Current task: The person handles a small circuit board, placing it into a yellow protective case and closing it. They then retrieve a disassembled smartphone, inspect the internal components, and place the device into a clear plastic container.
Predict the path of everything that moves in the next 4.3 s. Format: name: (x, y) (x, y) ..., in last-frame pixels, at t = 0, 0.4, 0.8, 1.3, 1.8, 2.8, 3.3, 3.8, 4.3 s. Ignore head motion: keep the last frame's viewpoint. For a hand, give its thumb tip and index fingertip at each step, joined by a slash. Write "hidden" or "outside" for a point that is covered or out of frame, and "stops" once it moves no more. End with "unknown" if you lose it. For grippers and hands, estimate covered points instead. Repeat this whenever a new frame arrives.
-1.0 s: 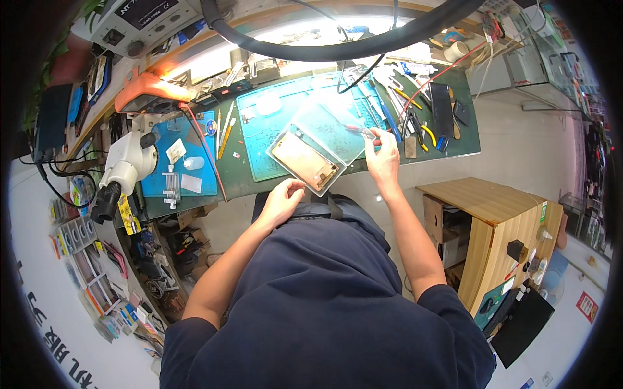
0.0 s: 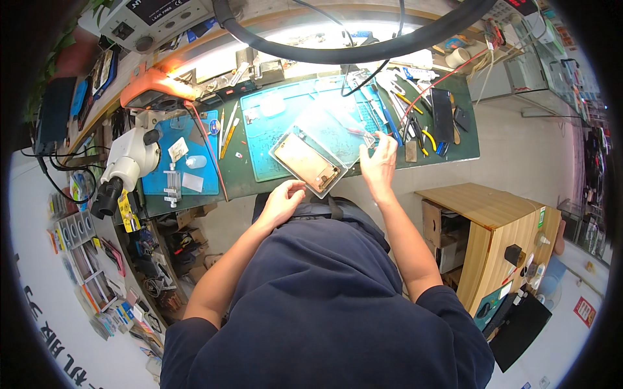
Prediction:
clear plastic container with phone screen inside: (311, 159) (310, 160) (303, 157) (304, 158) (304, 159) (223, 205) (168, 223) (138, 223) (122, 240)
yellow retail box: (128, 212) (128, 212) (128, 212) (128, 212) (128, 212) (128, 212) (132, 206) (130, 225) (119, 248)
right hand: (363, 146)/(376, 134) (361, 145)/(365, 145) (312, 190)/(319, 164) (308, 189)/(318, 157) (309, 189)/(317, 157) (240, 205)/(240, 182) (180, 219)/(183, 211) (148, 221)/(151, 214) (127, 236)/(129, 230)

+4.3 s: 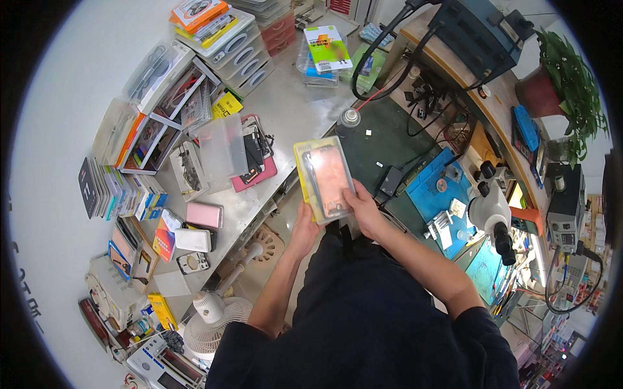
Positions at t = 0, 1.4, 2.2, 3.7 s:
clear plastic container with phone screen inside: (327, 179) (278, 112) stops
yellow retail box: (306, 177) (289, 111) stops
left hand: (309, 203)/(314, 192) (348, 209)/(361, 209) (522, 284)/(520, 277) (443, 284)/(445, 278)
right hand: (344, 188)/(341, 180) (356, 235)/(357, 214) (421, 281)/(420, 275) (456, 326)/(455, 322)

